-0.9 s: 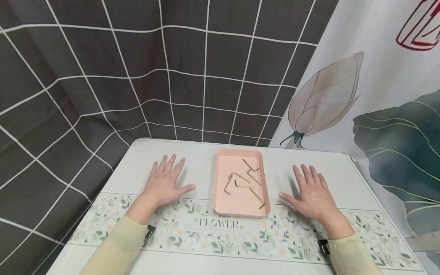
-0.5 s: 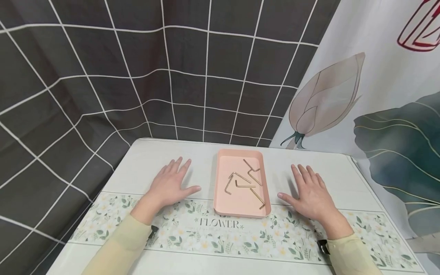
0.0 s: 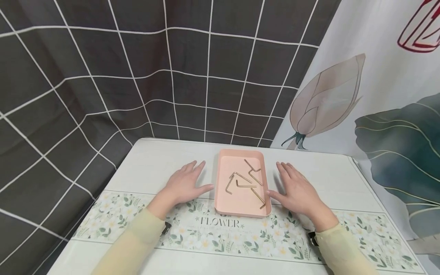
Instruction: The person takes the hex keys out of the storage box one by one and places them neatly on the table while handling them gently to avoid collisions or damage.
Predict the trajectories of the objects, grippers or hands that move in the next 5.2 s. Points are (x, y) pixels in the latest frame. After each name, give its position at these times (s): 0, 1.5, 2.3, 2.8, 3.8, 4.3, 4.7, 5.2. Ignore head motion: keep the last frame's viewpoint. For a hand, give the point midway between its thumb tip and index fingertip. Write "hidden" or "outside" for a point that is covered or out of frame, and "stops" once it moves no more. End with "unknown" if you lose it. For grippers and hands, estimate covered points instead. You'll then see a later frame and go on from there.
left hand: (211, 174) (225, 172) stops
right hand: (276, 177) (250, 172) (246, 173) (244, 173) (246, 173) (245, 176) stops

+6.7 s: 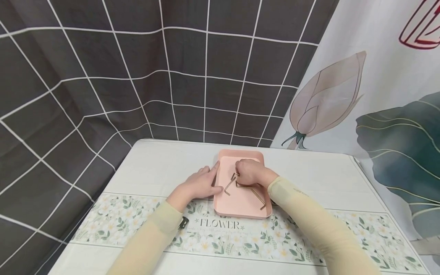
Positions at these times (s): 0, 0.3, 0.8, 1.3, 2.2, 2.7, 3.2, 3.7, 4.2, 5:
brass L-shaped hex key: (238, 176) (238, 177) (238, 177) (238, 177) (238, 176) (238, 176) (238, 176) (240, 174) (243, 169) (259, 163)
right hand: (243, 177) (243, 177) (243, 177) (243, 177) (244, 178) (244, 178) (244, 178) (247, 176) (249, 172) (265, 167)

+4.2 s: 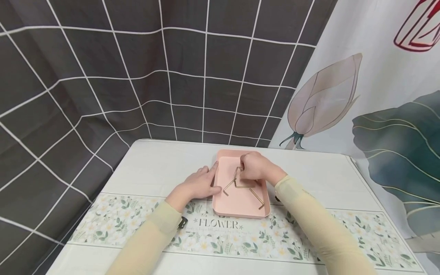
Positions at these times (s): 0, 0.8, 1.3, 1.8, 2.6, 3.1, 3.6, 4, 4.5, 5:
brass L-shaped hex key: (241, 169) (258, 163) (270, 163) (279, 164) (281, 164) (278, 165) stops
right hand: (248, 172) (263, 167) (277, 166) (286, 167) (287, 168) (285, 169) stops

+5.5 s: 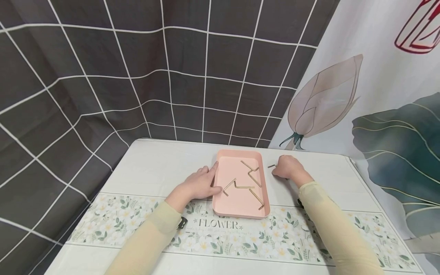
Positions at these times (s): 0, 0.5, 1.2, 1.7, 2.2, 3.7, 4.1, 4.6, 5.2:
right hand: (282, 173) (281, 171) (272, 164) (259, 167) (250, 170) (244, 187) stops

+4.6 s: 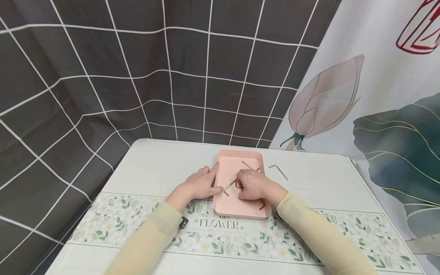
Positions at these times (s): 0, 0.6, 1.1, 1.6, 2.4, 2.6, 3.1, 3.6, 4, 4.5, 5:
brass L-shaped hex key: (240, 187) (240, 188) (240, 188) (240, 188) (241, 187) (240, 187) (241, 187) (240, 186) (242, 183) (249, 177) (257, 176)
right hand: (245, 190) (245, 191) (245, 191) (246, 191) (246, 191) (246, 191) (246, 190) (245, 187) (246, 184) (254, 179) (261, 178)

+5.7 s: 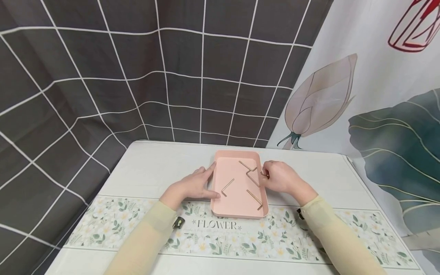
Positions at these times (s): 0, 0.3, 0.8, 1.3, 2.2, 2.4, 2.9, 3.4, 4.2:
brass L-shaped hex key: (265, 176) (268, 176) (275, 174) (283, 172) (286, 167) (285, 166) (282, 164) stops
right hand: (270, 177) (274, 178) (281, 177) (289, 176) (293, 170) (291, 169) (288, 168) stops

